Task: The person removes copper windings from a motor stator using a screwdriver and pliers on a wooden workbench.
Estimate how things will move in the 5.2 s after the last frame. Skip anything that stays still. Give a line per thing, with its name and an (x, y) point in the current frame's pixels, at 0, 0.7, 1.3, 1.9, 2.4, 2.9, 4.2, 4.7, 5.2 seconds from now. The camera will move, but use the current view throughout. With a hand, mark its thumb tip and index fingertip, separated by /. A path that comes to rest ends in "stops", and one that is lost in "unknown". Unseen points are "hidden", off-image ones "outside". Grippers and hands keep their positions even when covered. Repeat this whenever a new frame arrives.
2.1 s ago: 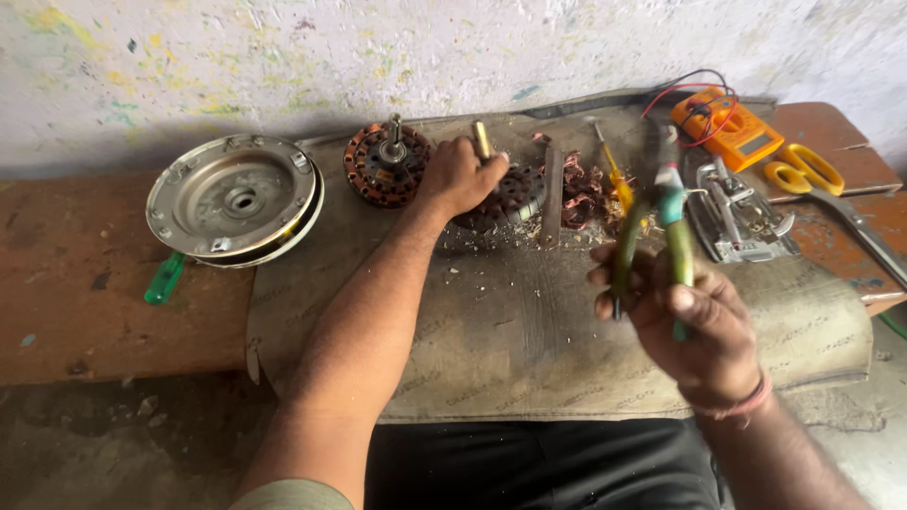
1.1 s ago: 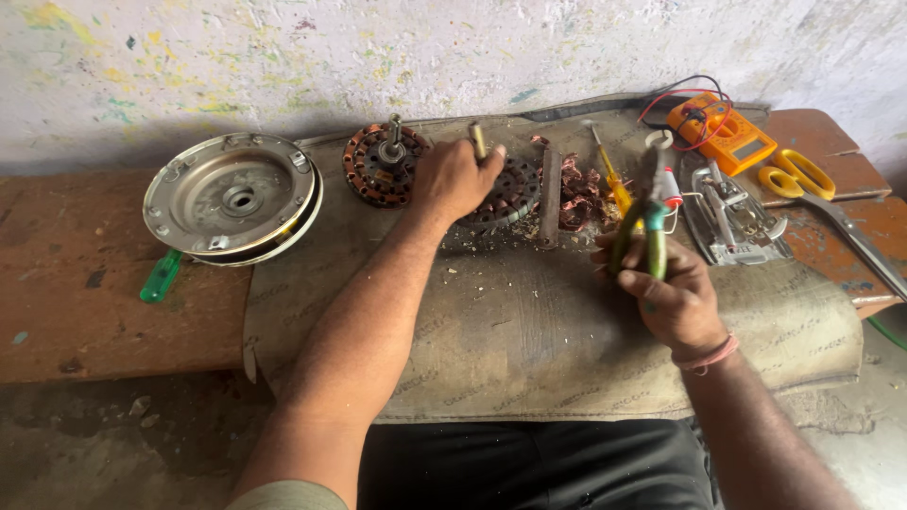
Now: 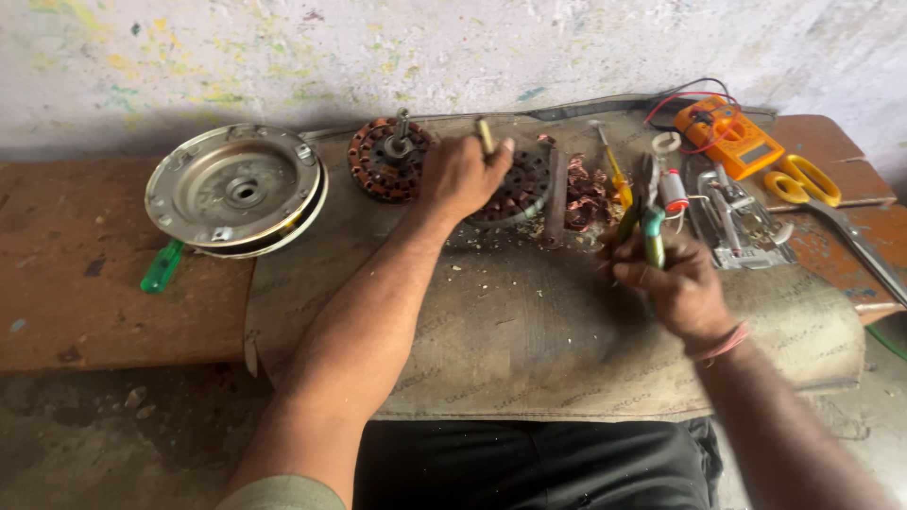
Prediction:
grey motor stator with shaft and partly stripped windings: (509, 187) (506, 189) (503, 195) (506, 190) (503, 188) (504, 190) (507, 191) (505, 194) (488, 163)
green-handled pliers: (645, 227) (577, 167) (556, 164) (574, 180) (573, 170) (559, 183) (670, 136) (592, 178) (601, 174)
left hand: (509, 143)/(488, 165) (510, 158)/(484, 175) (510, 159)/(500, 172) (507, 160)/(499, 176) (506, 160)/(495, 179) (506, 157)/(496, 171) (514, 160)/(487, 173) (503, 152)/(486, 176) (477, 121)/(494, 135)
right hand: (619, 268)/(623, 255) (618, 176)/(595, 162) (618, 165)/(564, 150) (595, 206)/(607, 205) (595, 179)/(589, 164) (588, 199)/(603, 178) (690, 160)/(702, 140) (577, 200)/(594, 179) (583, 199)/(603, 179)

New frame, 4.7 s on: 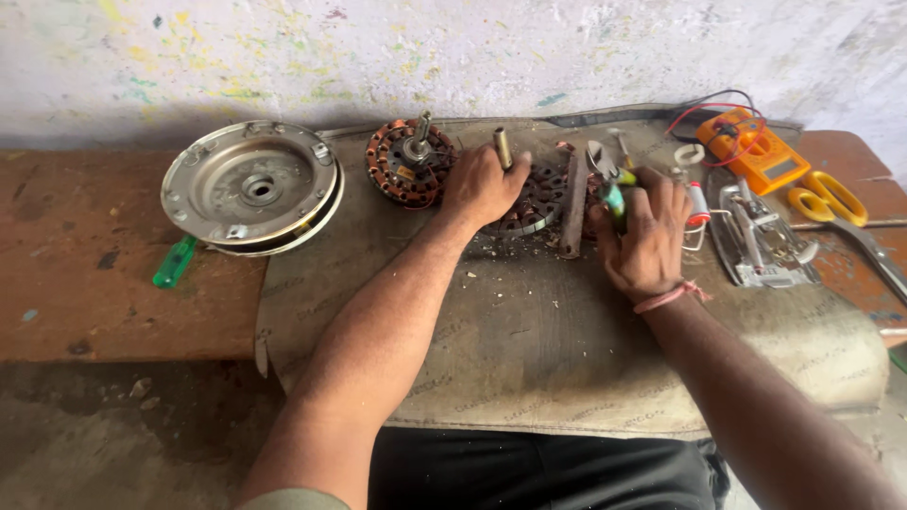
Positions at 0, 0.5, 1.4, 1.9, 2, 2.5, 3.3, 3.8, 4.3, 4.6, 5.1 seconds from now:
grey motor stator with shaft and partly stripped windings: (524, 198) (509, 167) (520, 200) (522, 199) (523, 197) (522, 199) (521, 197) (522, 198) (519, 199) (521, 201) (504, 155)
green-handled pliers: (618, 187) (631, 181) (594, 188) (587, 165) (589, 164) (582, 169) (600, 187) (649, 185) (653, 190) (660, 193) (681, 192)
yellow-handled screwdriver: (628, 163) (628, 163) (628, 163) (628, 163) (628, 163) (628, 163) (628, 163) (628, 163) (628, 163) (610, 201) (625, 177)
left hand: (525, 156)/(506, 180) (500, 124)/(516, 138) (540, 161)/(509, 182) (541, 163)/(508, 181) (540, 161)/(507, 183) (539, 161)/(511, 176) (536, 160)/(510, 185) (534, 150)/(501, 113) (558, 243)/(545, 201) (523, 233)/(539, 188) (506, 123)/(500, 127)
right hand: (600, 208)/(620, 189) (607, 208)/(628, 189) (619, 204)/(613, 186) (647, 180)/(609, 146) (650, 182)/(611, 150) (633, 176)/(613, 148) (640, 215)/(630, 219) (682, 206)/(687, 195) (647, 203)/(676, 212) (638, 229)/(658, 217) (686, 198)/(694, 181)

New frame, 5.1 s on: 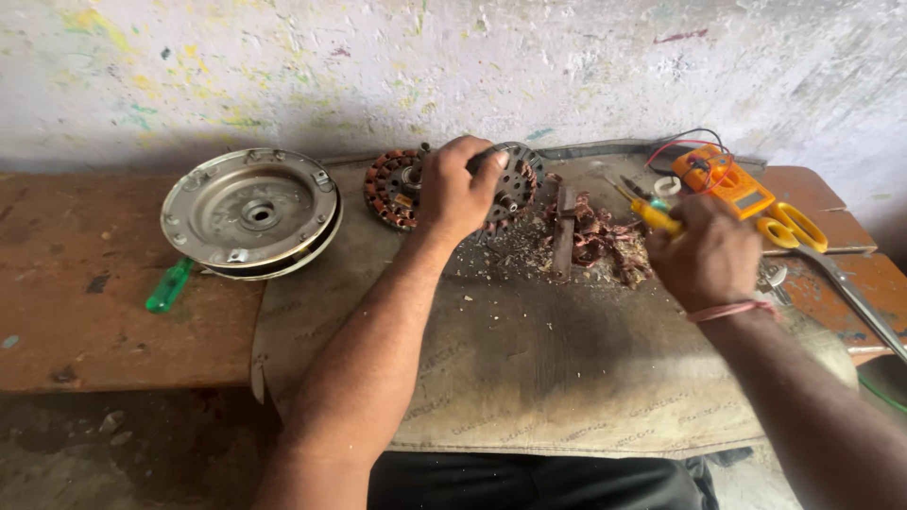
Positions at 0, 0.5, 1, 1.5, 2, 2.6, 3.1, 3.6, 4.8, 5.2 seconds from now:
grey motor stator with shaft and partly stripped windings: (499, 184) (516, 209) (516, 205) (519, 209) (521, 208) (519, 207) (522, 209) (520, 207) (502, 216) (503, 216)
yellow-handled screwdriver: (639, 207) (667, 192) (610, 139) (596, 159) (620, 130) (622, 138) (596, 153) (654, 125) (599, 114) (559, 94)
left hand: (501, 154)/(495, 158) (502, 157)/(506, 158) (501, 159)/(517, 152) (506, 159)/(520, 177) (510, 158)/(515, 164) (505, 157)/(516, 175) (506, 160)/(520, 179) (501, 170)/(500, 178) (505, 163)/(504, 186) (507, 161)/(510, 172)
right hand: (668, 225)/(673, 209) (667, 183)/(672, 176) (575, 142)/(583, 136) (555, 156)/(564, 148) (581, 133)/(590, 131) (582, 145)/(592, 140) (562, 157)/(578, 154) (623, 131)/(625, 126) (569, 126)/(574, 124) (539, 119)/(543, 119)

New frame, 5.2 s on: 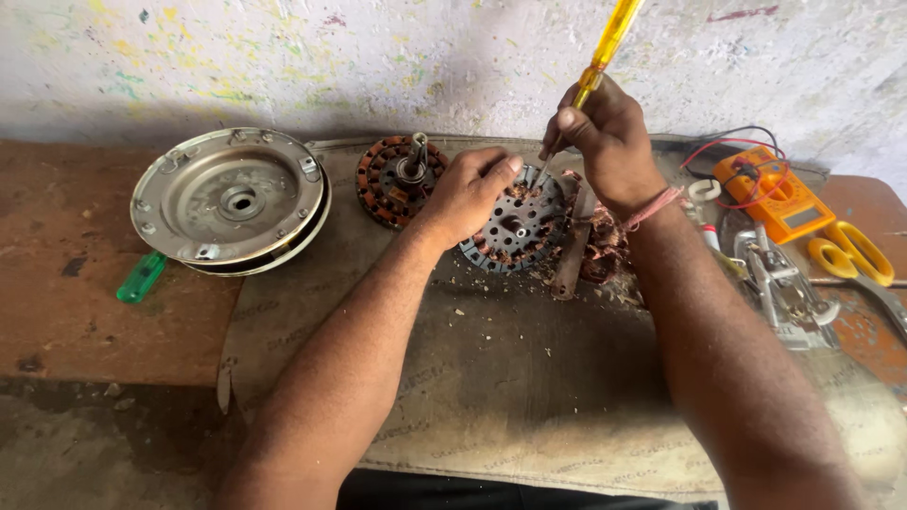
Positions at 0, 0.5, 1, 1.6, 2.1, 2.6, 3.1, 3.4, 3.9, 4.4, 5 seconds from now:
yellow-handled screwdriver: (588, 82) (571, 96) (581, 110) (590, 103) (584, 118) (612, 117) (608, 116) (602, 97) (587, 101) (586, 122) (696, 179)
right hand: (562, 110)/(566, 111) (546, 126)/(552, 125) (553, 140)/(560, 135) (553, 136)/(565, 126) (552, 149)/(560, 137) (594, 119)/(583, 117) (625, 63)/(610, 102) outside/(618, 31) outside/(605, 45) (601, 38)/(609, 83) (722, 150)/(725, 141)

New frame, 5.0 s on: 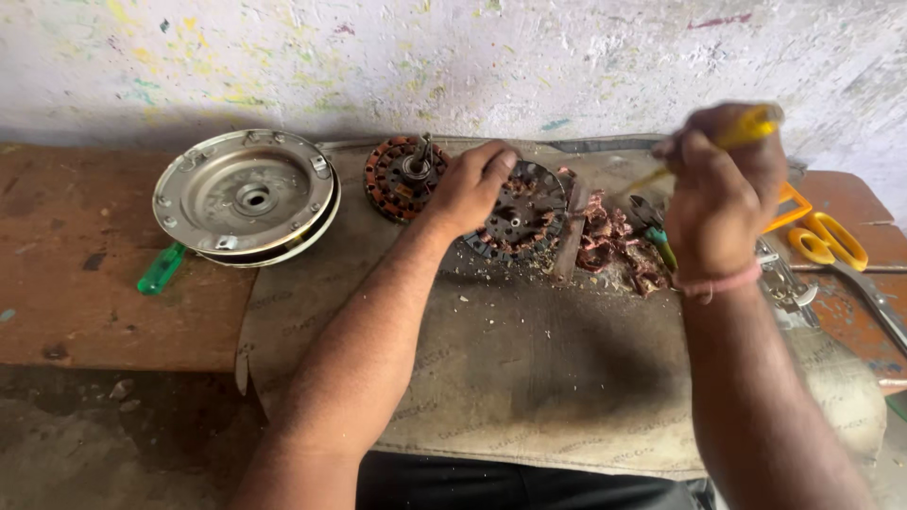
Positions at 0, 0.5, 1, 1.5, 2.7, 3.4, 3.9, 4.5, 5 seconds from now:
yellow-handled screwdriver: (675, 167) (638, 154) (683, 152) (673, 153) (591, 146) (650, 145) (604, 163) (654, 147) (660, 135)
left hand: (512, 157)/(522, 166) (536, 171)/(517, 164) (512, 141)/(510, 159) (519, 165)/(518, 172) (531, 171)/(515, 184) (528, 173)/(505, 163) (523, 174)/(509, 190) (536, 172)/(514, 164) (530, 164)/(515, 176)
right hand: (697, 140)/(698, 132) (623, 144)/(634, 153) (732, 131)/(702, 136) (700, 133)/(694, 138) (570, 131)/(571, 144) (680, 116)/(664, 127) (603, 148)/(598, 152) (685, 115)/(658, 137) (686, 111)/(667, 126)

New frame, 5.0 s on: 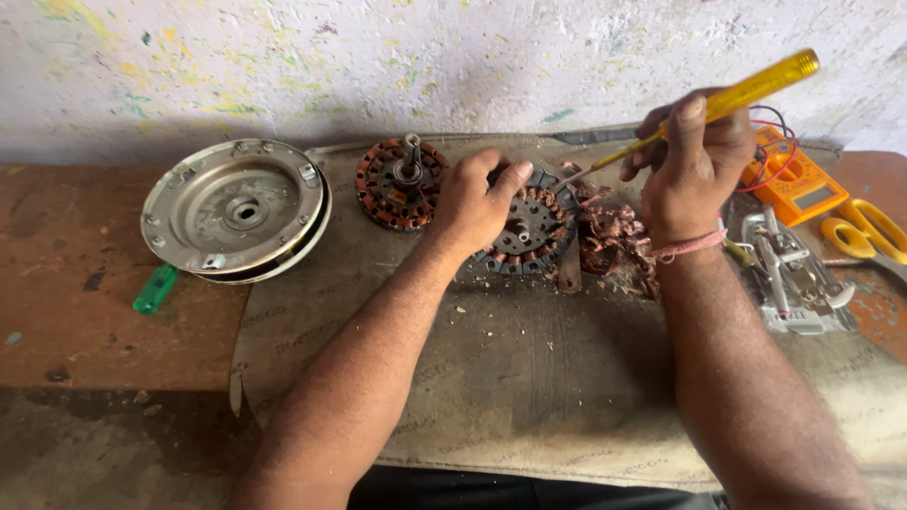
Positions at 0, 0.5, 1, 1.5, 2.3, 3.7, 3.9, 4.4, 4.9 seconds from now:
yellow-handled screwdriver: (667, 130) (613, 140) (637, 136) (572, 203) (667, 132) (666, 135) (670, 135) (592, 154) (652, 144)
left hand: (526, 164)/(512, 176) (539, 164)/(522, 161) (534, 172)/(513, 165) (536, 167)/(523, 190) (537, 170)/(520, 173) (535, 174)/(523, 188) (537, 176)/(523, 182) (546, 173)/(526, 174) (542, 176)/(517, 164)
right hand: (696, 104)/(676, 119) (613, 108)/(609, 125) (653, 105)/(640, 120) (541, 197)/(560, 195) (697, 99)/(672, 126) (700, 107)/(677, 118) (699, 107)/(679, 121) (591, 129)/(586, 146) (677, 117)/(654, 139)

